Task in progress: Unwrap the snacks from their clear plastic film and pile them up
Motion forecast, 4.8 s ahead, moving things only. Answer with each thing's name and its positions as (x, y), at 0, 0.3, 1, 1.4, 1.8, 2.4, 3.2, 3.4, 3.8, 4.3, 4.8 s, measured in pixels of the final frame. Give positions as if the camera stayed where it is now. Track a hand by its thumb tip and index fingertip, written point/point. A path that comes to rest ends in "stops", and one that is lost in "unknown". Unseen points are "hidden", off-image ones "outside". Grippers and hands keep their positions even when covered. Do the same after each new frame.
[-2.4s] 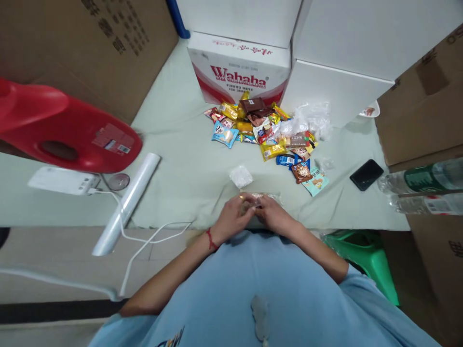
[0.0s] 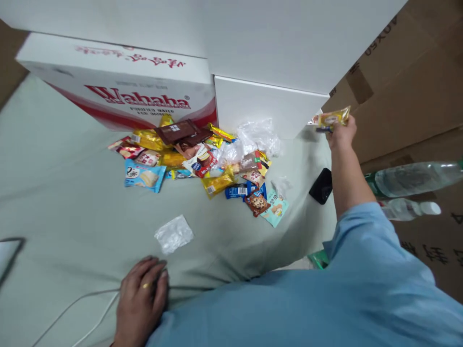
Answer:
clear plastic film sheet: (174, 234) (174, 234) (182, 234) (173, 229) (159, 235) (166, 234) (165, 251) (162, 244) (180, 227) (180, 235) (166, 234)
left hand: (166, 273)/(168, 264) (168, 272)/(168, 264) (176, 245)/(176, 244) (167, 241)/(165, 243) (150, 250)/(154, 237) (163, 238)/(165, 236) (126, 238)/(139, 242) (109, 225)/(121, 230) (140, 229)/(156, 225) (167, 236)/(165, 234) (136, 250)/(132, 236)

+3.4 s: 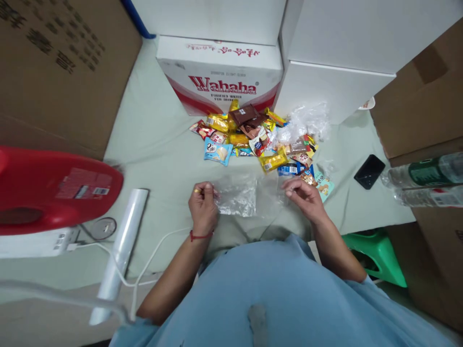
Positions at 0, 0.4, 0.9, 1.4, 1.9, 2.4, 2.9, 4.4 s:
clear plastic film sheet: (247, 198) (251, 190) (254, 195) (245, 192) (259, 198) (244, 198) (254, 201) (255, 208)
left hand: (210, 181)/(212, 187) (232, 185)/(235, 187) (247, 194)/(241, 194) (225, 202)/(221, 192) (238, 195)/(236, 198) (215, 205)/(203, 197) (225, 214)/(230, 206) (228, 221)/(234, 220)
right hand: (285, 194)/(286, 195) (253, 220)/(250, 225) (266, 212)/(262, 212) (264, 185)/(265, 185) (280, 205)/(286, 185) (274, 181)/(272, 185) (297, 156)/(292, 158) (277, 218)/(275, 219)

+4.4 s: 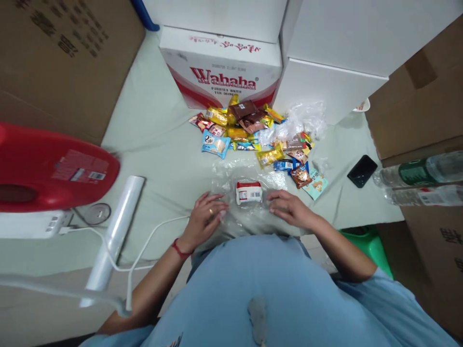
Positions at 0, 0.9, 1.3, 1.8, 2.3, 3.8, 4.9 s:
clear plastic film sheet: (250, 200) (246, 186) (246, 189) (257, 188) (236, 189) hidden hidden
red and white snack packet: (249, 193) (249, 193) (243, 189) (247, 187) (235, 189) hidden hidden
left hand: (222, 211)/(228, 211) (225, 183)/(213, 165) (219, 184)/(221, 183) (244, 200)/(250, 187) (238, 211)/(245, 202) (215, 217)/(219, 208) (242, 189)/(242, 189)
right hand: (270, 209)/(268, 211) (245, 161)/(244, 162) (246, 202)/(236, 195) (272, 191)/(271, 183) (230, 182)/(235, 180) (372, 98)/(362, 101) (253, 187)/(254, 188)

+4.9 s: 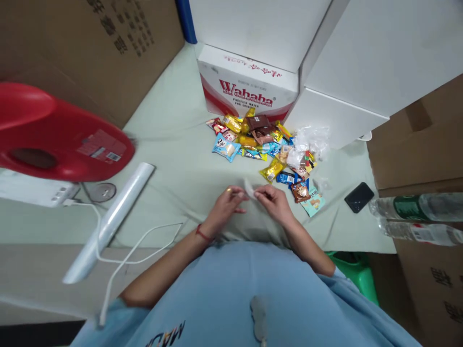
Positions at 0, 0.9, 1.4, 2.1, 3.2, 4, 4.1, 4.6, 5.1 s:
clear plastic film sheet: (250, 189) (251, 196) (250, 192) (251, 186) (240, 183) (238, 189) (242, 195) (245, 199) (244, 193)
left hand: (245, 193)/(244, 193) (244, 193)/(239, 196) (241, 194)/(237, 197) (242, 202)/(242, 201) (221, 179)/(224, 181) (228, 180)/(232, 175) (232, 186)/(226, 172) (233, 189)/(227, 193) (217, 177)/(212, 185)
right hand: (255, 193)/(255, 195) (260, 199)/(255, 193) (270, 186)/(269, 187) (246, 198)/(242, 199) (265, 202)/(257, 199) (242, 203)/(243, 199) (239, 197)/(239, 200) (255, 191)/(257, 193) (274, 190)/(275, 191)

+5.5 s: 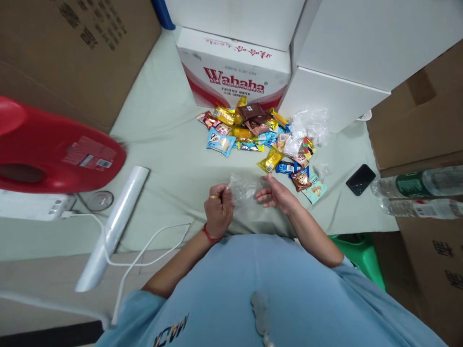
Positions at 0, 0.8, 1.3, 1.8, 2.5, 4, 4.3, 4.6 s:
clear plastic film sheet: (246, 191) (234, 184) (245, 193) (244, 188) (248, 198) (259, 195) (248, 192) (244, 189)
left hand: (232, 190)/(227, 191) (216, 185)/(211, 184) (219, 193)/(212, 194) (230, 198)/(231, 189) (225, 203)/(223, 186) (238, 191)/(240, 174) (220, 172)/(221, 184) (203, 169)/(208, 180)
right hand: (264, 174)/(260, 181) (252, 204)/(246, 190) (272, 204)/(272, 194) (244, 195)/(234, 188) (245, 169)/(244, 165) (266, 162)/(266, 165) (270, 162)/(269, 165) (274, 156)/(272, 157)

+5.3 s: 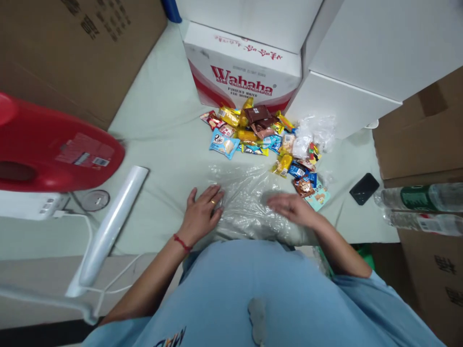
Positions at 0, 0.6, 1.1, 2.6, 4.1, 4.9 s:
clear plastic film sheet: (250, 200) (250, 200) (250, 200) (240, 193) (252, 194) (244, 195)
dark brown snack packet: (258, 114) (260, 120) (276, 122) (247, 199) (251, 197) (246, 194)
left hand: (220, 207)/(226, 193) (223, 210)/(227, 199) (222, 210)/(226, 199) (209, 203)/(210, 206) (246, 211)/(254, 201) (228, 216)/(239, 199)
right hand: (273, 208)/(265, 208) (256, 123)/(252, 106) (268, 133)/(274, 119) (269, 191)/(265, 192) (265, 196)/(259, 185) (240, 201)/(230, 191)

